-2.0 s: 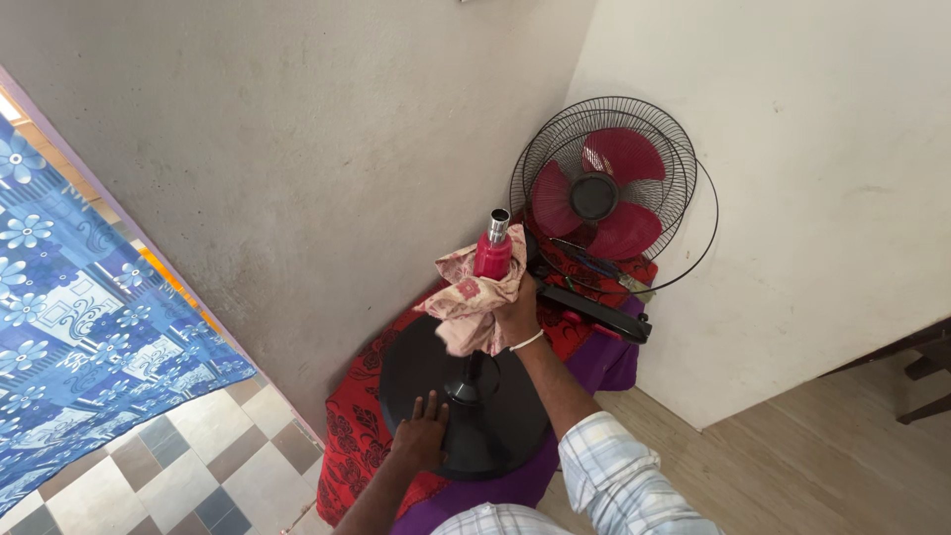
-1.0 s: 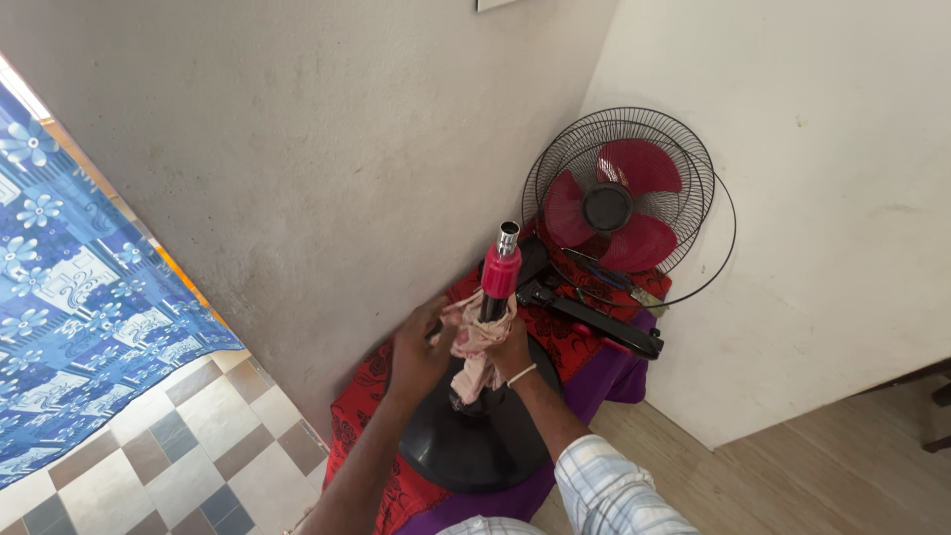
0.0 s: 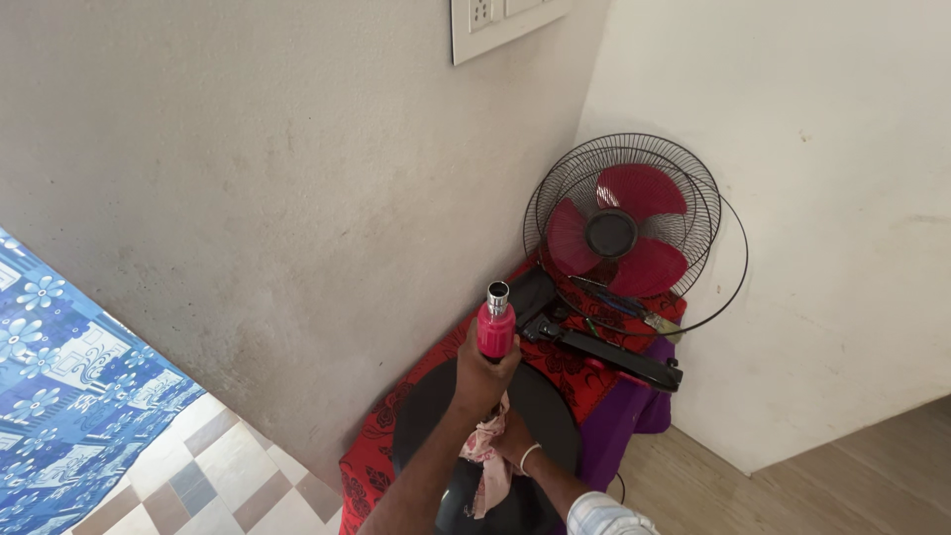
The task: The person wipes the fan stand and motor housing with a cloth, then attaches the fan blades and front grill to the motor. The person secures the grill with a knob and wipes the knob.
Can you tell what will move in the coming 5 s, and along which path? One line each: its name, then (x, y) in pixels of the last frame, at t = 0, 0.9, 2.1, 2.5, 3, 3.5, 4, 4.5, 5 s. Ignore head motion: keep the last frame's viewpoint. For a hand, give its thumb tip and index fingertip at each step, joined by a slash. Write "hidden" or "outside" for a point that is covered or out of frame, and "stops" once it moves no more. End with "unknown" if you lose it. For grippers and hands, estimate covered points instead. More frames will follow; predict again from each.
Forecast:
pink patterned cloth: (486, 453) (544, 318) (484, 319) (504, 330) (530, 304) (502, 296) (490, 298) (498, 300) (498, 333)
left hand: (518, 342)/(503, 324) (513, 337)/(492, 299) (527, 342)/(516, 305) (519, 335)/(519, 319) (529, 332)/(516, 299) (521, 330)/(518, 308) (519, 338)/(512, 317) (518, 346)/(513, 318) (455, 335)/(451, 314)
right hand: (485, 434)/(482, 408) (545, 337)/(546, 297) (477, 328)/(489, 301) (506, 324)/(518, 290) (529, 305)/(526, 279) (509, 290)/(507, 250) (494, 295)/(489, 273) (493, 307)/(502, 273) (488, 330)/(497, 298)

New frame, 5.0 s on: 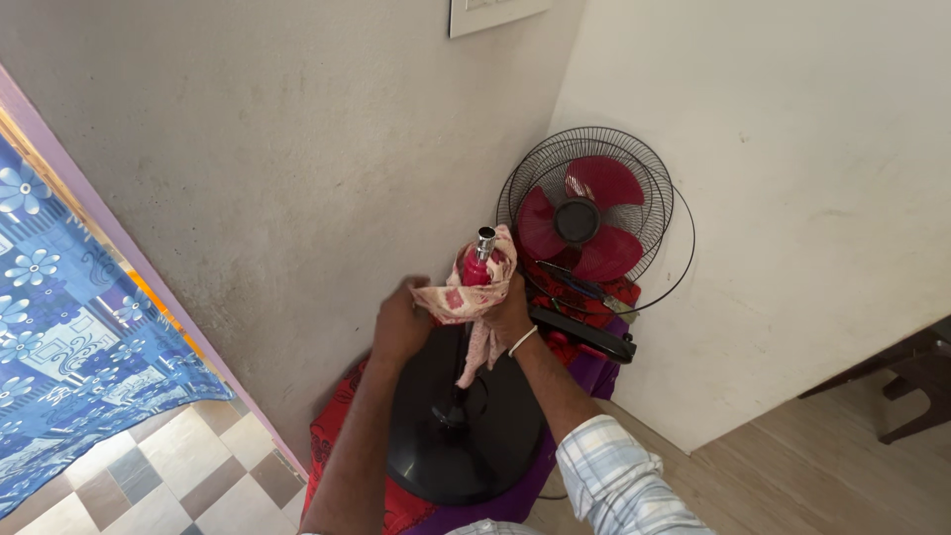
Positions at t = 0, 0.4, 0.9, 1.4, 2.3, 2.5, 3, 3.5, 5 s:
pink patterned cloth: (473, 297) (470, 358) (463, 410) (465, 437) (451, 504) (460, 507) (499, 476) (525, 473) (498, 515)
black fan stand with pink collar: (455, 392) (455, 392) (455, 392) (455, 392) (455, 392) (455, 392) (451, 375) (447, 379) (420, 384)
left hand: (432, 299)/(429, 280) (491, 264)/(477, 239) (502, 248)/(493, 256) (511, 252)/(501, 251) (494, 276)/(476, 259) (493, 290)/(477, 270) (486, 322)/(472, 328) (473, 333)/(464, 338) (446, 358)/(436, 358)
right hand: (463, 293)/(472, 265) (454, 343)/(464, 307) (457, 393)/(462, 358) (453, 403)/(456, 377) (449, 511)/(424, 486) (472, 520)/(447, 489) (516, 487)/(499, 442) (532, 460)/(531, 441) (496, 510)/(490, 495)

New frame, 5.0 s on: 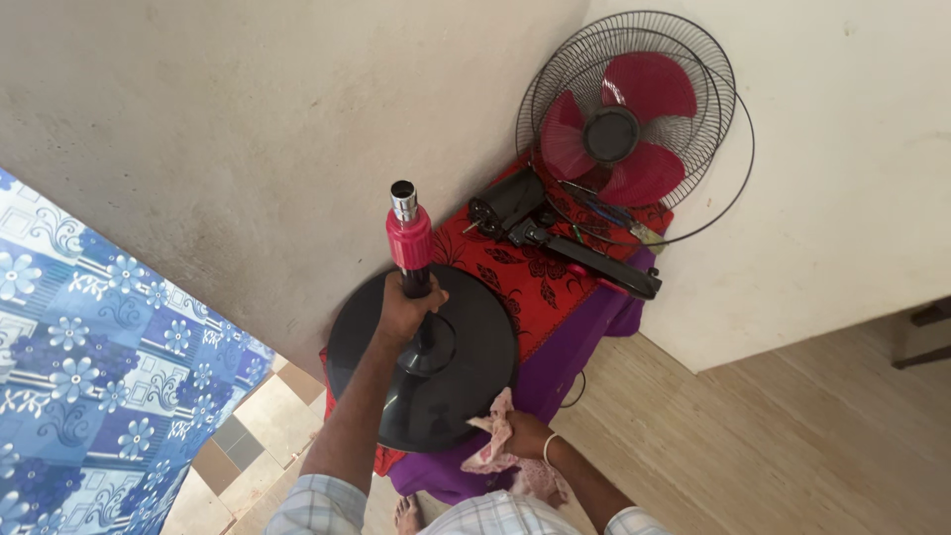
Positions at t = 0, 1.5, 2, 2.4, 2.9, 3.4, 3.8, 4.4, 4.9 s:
pink patterned cloth: (499, 443) (503, 387) (510, 406) (626, 404) (657, 408) (620, 347) (595, 336) (586, 333) (587, 311)
left hand: (446, 296)/(435, 296) (487, 394)/(480, 353) (520, 381)/(512, 373) (632, 388)/(621, 397) (657, 386)/(653, 389) (637, 343)/(619, 329) (602, 310)/(584, 325) (593, 308)/(559, 303) (589, 285)/(551, 279)
right hand: (497, 439)/(493, 423) (512, 364)/(506, 361) (516, 445)/(505, 391) (634, 441)/(645, 396) (649, 434)/(647, 376) (625, 363)/(619, 329) (626, 271)/(630, 236) (553, 262)/(551, 235) (552, 259)/(550, 239)

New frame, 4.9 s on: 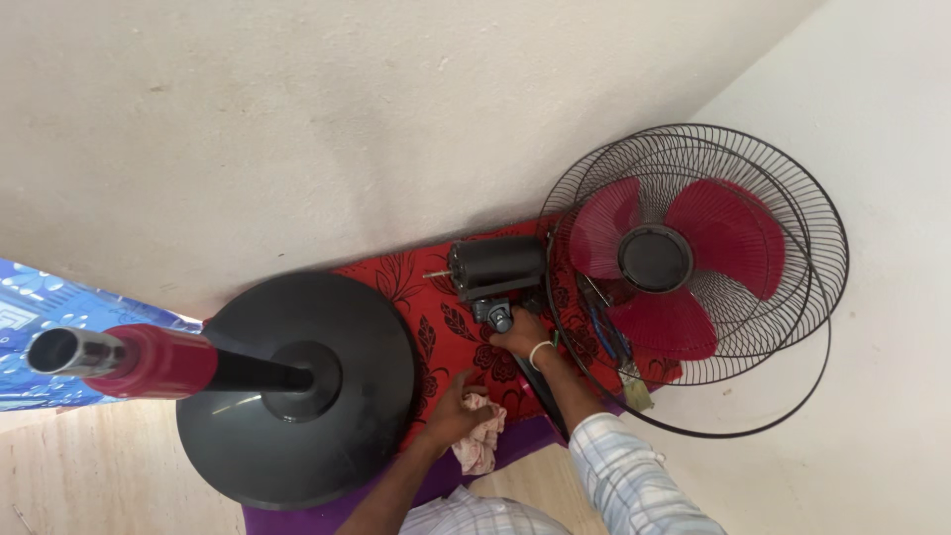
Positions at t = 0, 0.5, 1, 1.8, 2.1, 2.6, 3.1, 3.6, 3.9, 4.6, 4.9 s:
pink patterned cloth: (477, 432) (480, 405) (441, 411) (429, 417) (431, 418) (431, 438) (431, 452) (415, 445) (402, 425) (512, 409) (846, 426)
black fan motor housing with control column: (505, 324) (498, 336) (464, 349) (453, 351) (451, 353) (451, 357) stops
left hand: (495, 409)/(470, 368) (485, 378)/(456, 340) (454, 385)/(444, 341) (450, 394)/(432, 343) (450, 398)/(431, 345) (449, 417)/(431, 363) (451, 432)/(434, 371) (429, 421)/(428, 389) (405, 395)/(408, 391) (442, 381)/(428, 361) (466, 403)/(451, 374)
right hand: (491, 342)/(510, 315) (492, 358)/(494, 346) (460, 364)/(454, 359) (448, 365)/(438, 349) (446, 370)/(436, 351) (446, 370)/(435, 347) (449, 383)/(445, 366) (464, 386)/(458, 364) (475, 367)/(475, 355) (504, 406)/(529, 354) (584, 353)/(600, 317)

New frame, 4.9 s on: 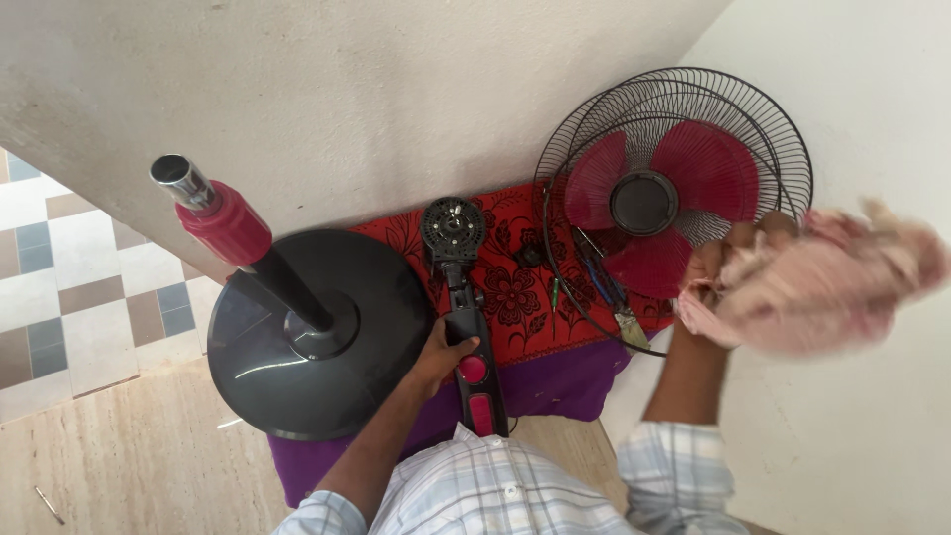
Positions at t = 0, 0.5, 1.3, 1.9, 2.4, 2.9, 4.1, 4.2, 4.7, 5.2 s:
pink patterned cloth: (810, 285) (534, 302) (525, 315) (560, 278) (548, 271) (569, 300) (564, 288) (569, 289) (600, 318) (578, 372)
left hand: (477, 340)/(460, 320) (467, 339)/(450, 305) (477, 337)/(446, 300) (468, 326)/(455, 300) (477, 298)/(485, 263) (477, 277)/(484, 274) (471, 329)/(475, 333) (470, 333)/(475, 336) (495, 391)/(500, 398) (487, 387)/(492, 389)
right hand: (579, 264)/(591, 233) (558, 297)/(557, 285) (549, 306)/(553, 296) (597, 286)/(590, 269) (591, 266)/(579, 250) (605, 293)/(597, 269) (606, 284)/(597, 265) (609, 287)/(600, 266) (638, 314)/(623, 275) (591, 368)/(576, 337)

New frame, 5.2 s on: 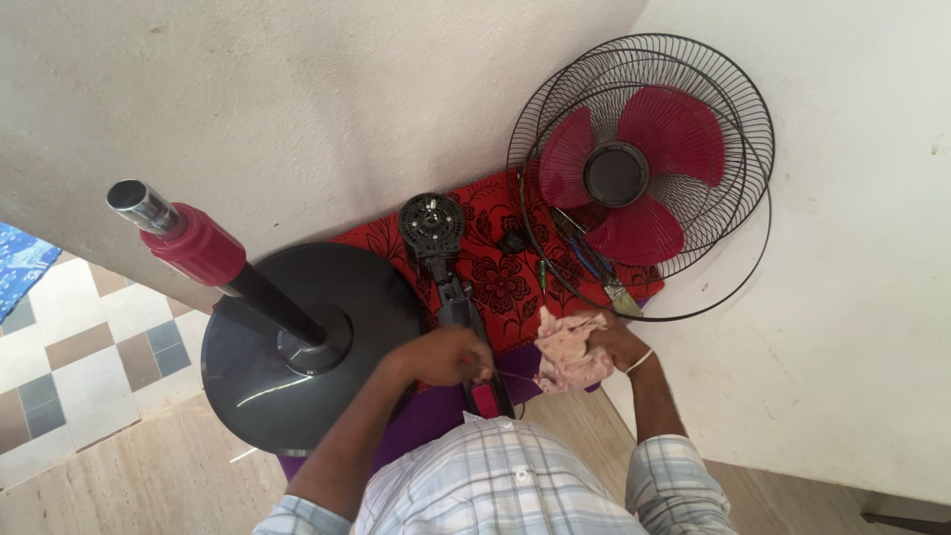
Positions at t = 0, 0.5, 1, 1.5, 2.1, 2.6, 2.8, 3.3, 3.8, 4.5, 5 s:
pink patterned cloth: (572, 351) (568, 389) (570, 380) (566, 361) (622, 331) (525, 310) (511, 319) (693, 246) (513, 305) (429, 230) (432, 258)
black fan motor housing with control column: (452, 296) (452, 296) (452, 296) (452, 296) (452, 296) (452, 296) (452, 296) (452, 296) (452, 296) (455, 298) (456, 319)
left hand: (482, 372)/(488, 373) (526, 329)/(530, 328) (522, 313)/(524, 312) (475, 263)/(480, 259) (475, 372)/(493, 346) (525, 331)/(509, 278) (503, 354)/(500, 300) (447, 328)/(444, 317) (409, 328)/(411, 323) (469, 339)/(448, 307) (441, 315)/(426, 298)
right hand: (584, 344)/(567, 317) (587, 385)/(569, 358) (595, 386)/(576, 349) (603, 360)/(584, 319) (668, 331)/(660, 287) (524, 317)/(527, 287) (506, 336)/(505, 289) (551, 294)/(549, 271) (508, 291)/(503, 284) (486, 270)/(478, 252) (478, 288)/(474, 273)

